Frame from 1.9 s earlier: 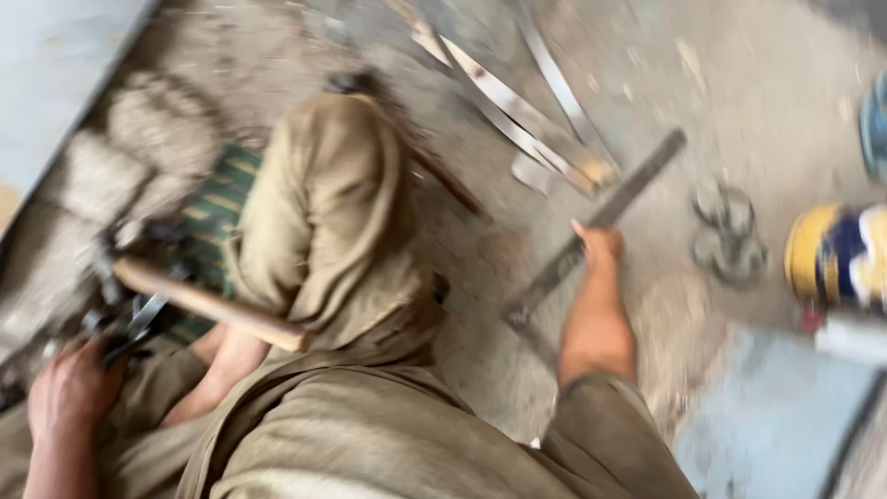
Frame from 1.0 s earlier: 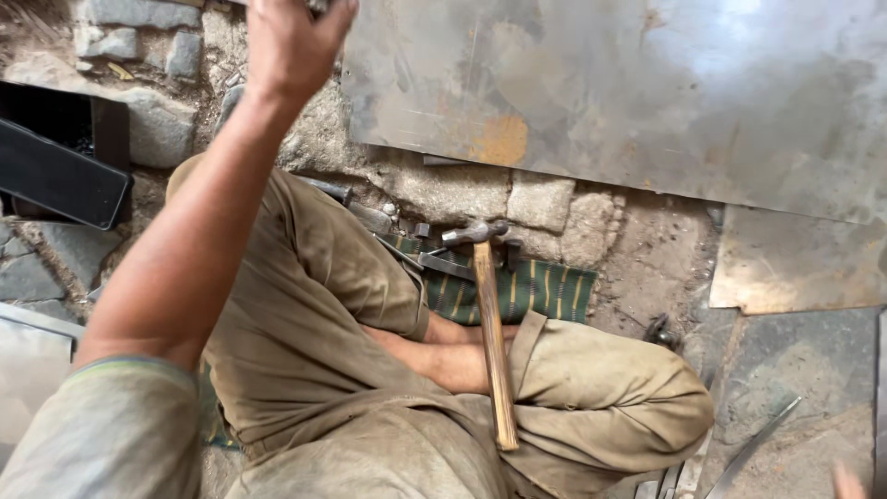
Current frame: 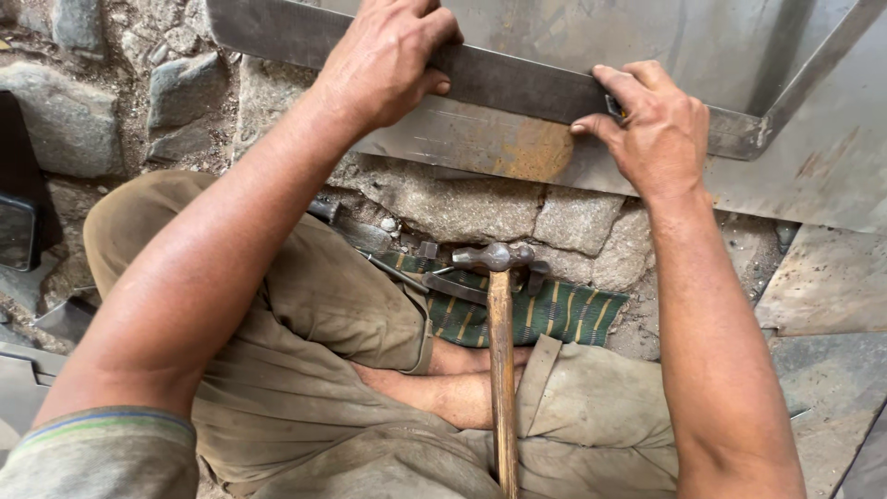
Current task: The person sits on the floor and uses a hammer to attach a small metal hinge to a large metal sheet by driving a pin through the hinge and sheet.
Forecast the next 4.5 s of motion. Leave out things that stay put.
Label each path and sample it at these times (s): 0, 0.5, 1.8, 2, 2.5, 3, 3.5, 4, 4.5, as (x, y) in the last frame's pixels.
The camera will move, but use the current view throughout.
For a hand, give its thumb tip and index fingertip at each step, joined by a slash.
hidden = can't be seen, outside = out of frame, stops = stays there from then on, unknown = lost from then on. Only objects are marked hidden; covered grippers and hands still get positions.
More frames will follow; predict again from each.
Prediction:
large L-shaped steel square: (534, 89) (532, 94) (526, 88) (522, 91) (519, 92) (534, 87) (733, 145) (738, 356) (733, 409)
large metal sheet with rust spot: (651, 69) (651, 69) (651, 69) (651, 69) (651, 69) (651, 69) (651, 69) (745, 3) (692, 64)
small yellow-handled scriber: (613, 105) (625, 90) (547, 117) (553, 124) (523, 123) (639, 80) (753, 252) hidden hidden
left hand: (451, 83)/(448, 37) (456, 91)/(452, 48) (458, 88)/(453, 48) (457, 90)/(453, 48) (460, 86)/(455, 46) (453, 83)/(448, 40) outside (360, 66)/(300, 36) (402, 217)/(401, 215)
right hand: (574, 132)/(597, 79) (582, 126)/(605, 79) (572, 136)/(559, 116) (591, 132)/(562, 120) (550, 118)/(520, 104) (641, 98)/(653, 84) (714, 254)/(757, 230) (630, 402)/(626, 403) (683, 356)/(709, 343)

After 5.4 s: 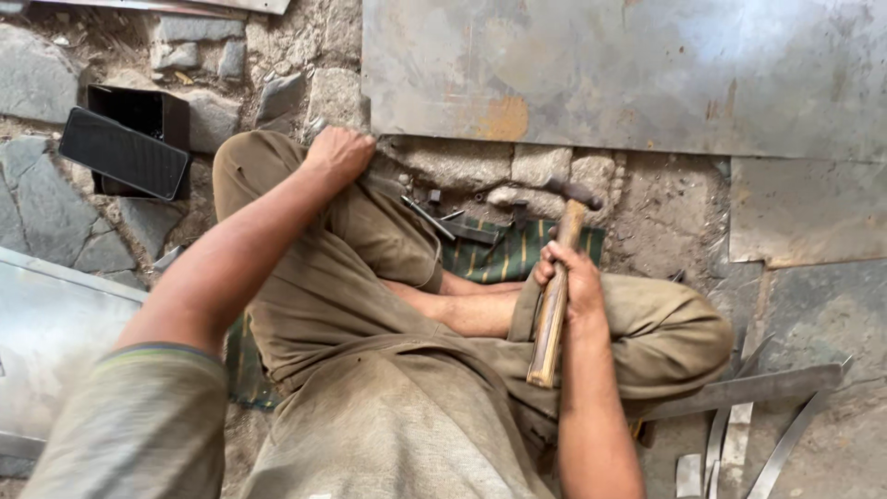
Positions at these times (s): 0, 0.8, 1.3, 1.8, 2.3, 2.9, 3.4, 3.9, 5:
ball-peen hammer with wooden handle: (559, 277) (556, 213) (557, 221) (611, 84) (561, 250) (515, 259) stops
large metal sheet with rust spot: (624, 62) (624, 62) (624, 62) (624, 62) (624, 62) (624, 62) (624, 62) (622, 1) outside
thick steel punch: (322, 129) (436, 21) (431, 17) (464, 17) (397, 103) (366, 122) stops
thin steel punch: (428, 218) (428, 218) (428, 218) (428, 218) (428, 218) (447, 199) (417, 175) (348, 52) (325, 61)
small dark steel nut: (434, 195) (434, 195) (434, 195) (434, 195) (434, 195) (473, 169) (526, 154) (501, 183) hidden
left hand: (356, 147)/(349, 153) (455, 57)/(445, 45) (460, 60)/(448, 45) (485, 87)/(478, 66) (409, 154)/(410, 139) (443, 216)/(441, 212) (416, 206)/(424, 184) (379, 75)/(370, 81) (350, 66)/(349, 68)
right hand: (555, 241)/(552, 229) (546, 240)/(551, 214) (543, 248)/(551, 224) (561, 151)/(575, 136) (556, 241)/(553, 257) (467, 188)/(470, 169) (530, 166)/(527, 151) (491, 196)/(506, 179) (543, 146)/(541, 145)

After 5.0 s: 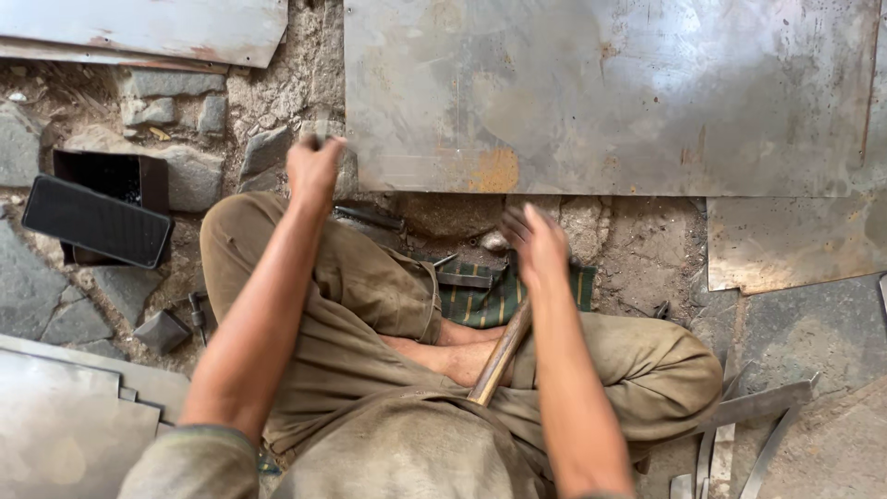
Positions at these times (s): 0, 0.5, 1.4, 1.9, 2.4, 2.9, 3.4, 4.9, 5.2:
ball-peen hammer with wooden handle: (516, 326) (551, 315) (648, 215) (582, 159) (500, 171) (537, 328) (539, 330) (502, 168) (502, 172)
thin steel punch: (313, 141) (425, 104) (456, 132) (444, 119) (440, 125) (351, 150) (347, 154) (451, 136) (454, 138)
left hand: (336, 138)/(334, 139) (440, 114)/(432, 112) (466, 142)/(460, 129) (459, 128)/(444, 130) (455, 131)/(443, 130) (369, 162)/(362, 161) (380, 162)/(371, 166) (463, 139)/(452, 142) (460, 149)/(462, 136)
right hand: (531, 210)/(527, 207) (544, 296)/(537, 287) (582, 253)/(577, 238) (554, 226)/(546, 220) (517, 214)/(526, 223) (540, 301)/(522, 324) (547, 306)/(524, 325) (529, 227)/(535, 239) (521, 230)/(526, 246)

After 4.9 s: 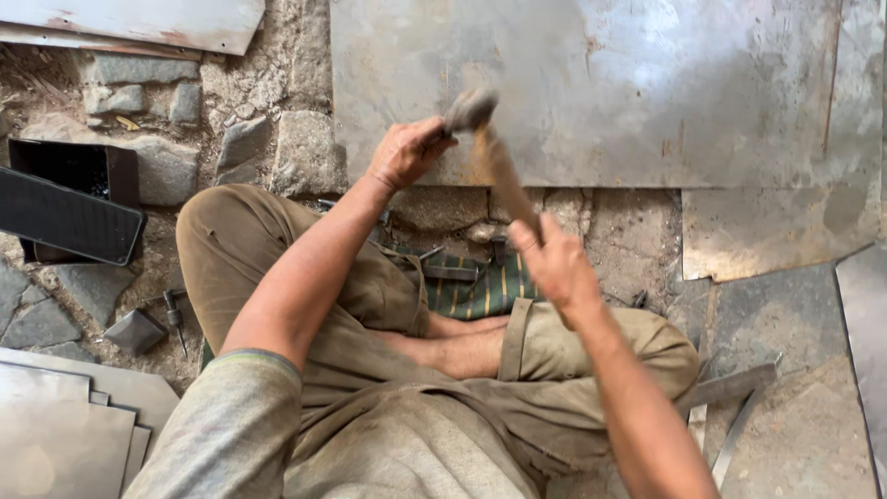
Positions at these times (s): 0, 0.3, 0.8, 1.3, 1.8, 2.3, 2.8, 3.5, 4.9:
ball-peen hammer with wooden handle: (502, 173) (494, 174) (504, 299) (503, 303) (525, 310) (542, 282) (508, 188) (541, 176) (485, 332)
large metal sheet with rust spot: (582, 80) (582, 80) (628, 99) (589, 123) (606, 119) (606, 119) (606, 119) (606, 119) (595, 86)
thin steel punch: (441, 133) (445, 136) (333, 154) (292, 159) (404, 110) (419, 106) (451, 132) (452, 130) (429, 196)
left hand: (452, 136)/(442, 139) (450, 147)/(452, 134) (355, 159)/(346, 171) (327, 162)/(314, 156) (414, 107)/(409, 103) (441, 109)/(425, 109) (458, 145)/(441, 137) (458, 141)/(438, 135) (412, 174)/(389, 181)
right hand: (523, 229)/(528, 241) (515, 232)/(519, 247) (514, 290)/(493, 315) (514, 295)/(492, 319) (532, 313)/(512, 333) (544, 299)/(526, 315) (528, 227)/(526, 240) (539, 240)/(535, 242) (443, 232)/(452, 207)

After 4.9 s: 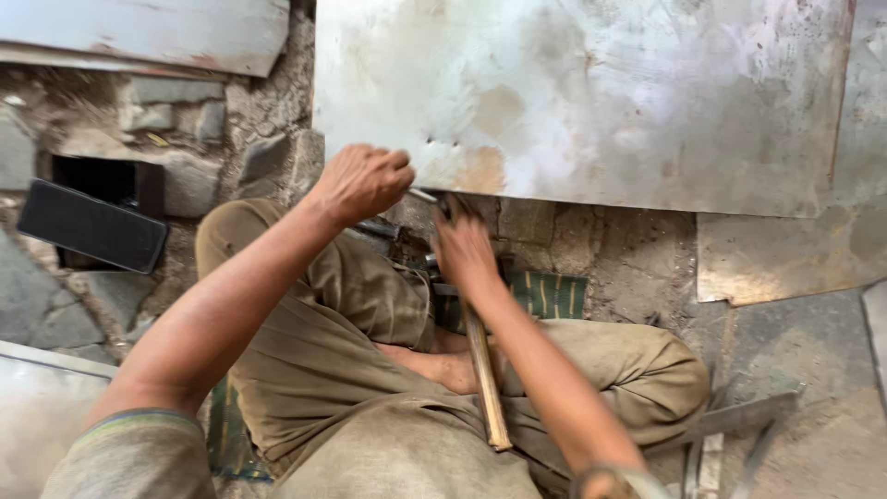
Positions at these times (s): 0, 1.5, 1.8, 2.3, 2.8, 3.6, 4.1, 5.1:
ball-peen hammer with wooden handle: (475, 333) (526, 187) (489, 178) (472, 180) (479, 157) (456, 174) (495, 161) (548, 233)
large metal sheet with rust spot: (575, 90) (560, 76) (560, 76) (560, 76) (560, 76) (560, 76) (560, 76) (546, 53)
thin steel punch: (421, 195) (386, 250) stops
left hand: (406, 175)/(385, 181) (425, 191)/(407, 97) (424, 190)/(403, 99) (428, 187)/(389, 97) (431, 184)/(392, 94) (436, 182)/(391, 99) (436, 178)/(390, 102) (452, 155)/(416, 69)
right hand: (437, 233)/(448, 209) (501, 228)/(508, 231) (491, 222)/(504, 234) (465, 206)/(481, 213) (481, 204)/(489, 210) (472, 207)/(486, 221) (506, 206)/(512, 221) (553, 238)/(541, 272)

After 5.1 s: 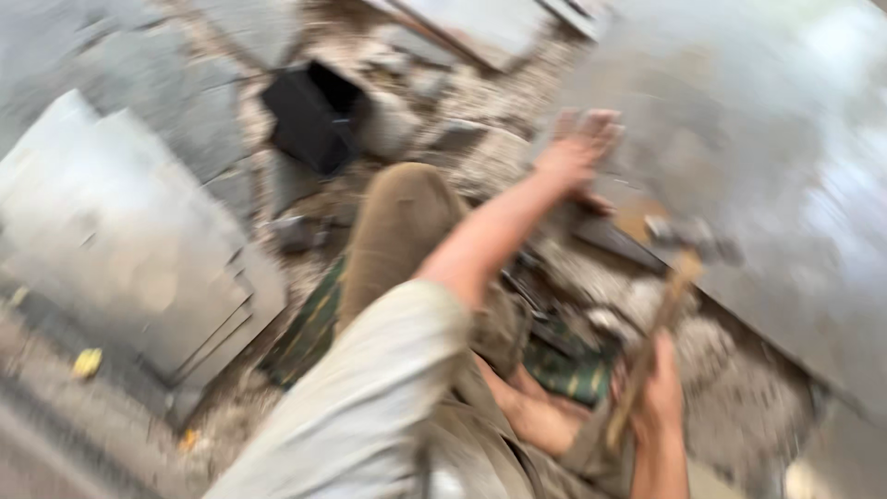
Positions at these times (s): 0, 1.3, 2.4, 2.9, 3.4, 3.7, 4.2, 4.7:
ball-peen hammer with wooden handle: (658, 333) hidden (651, 362) (643, 368) (812, 369) (659, 305) (654, 304) (666, 332)
large metal sheet with rust spot: (741, 180) (841, 260) stops
small flat metal hinge piece: hidden (8, 286) (680, 261) stops
dark steel block: (292, 233) (292, 233) (368, 229) (324, 237) (604, 244) (607, 242) (610, 237) (583, 232)
left hand: (601, 218)/(613, 131) (71, 252)/(57, 255) (389, 238)/(378, 205) (329, 263)/(310, 227) (586, 264)/(604, 219) (584, 262)/(599, 218) (591, 258)/(598, 217) (563, 258)/(572, 220)

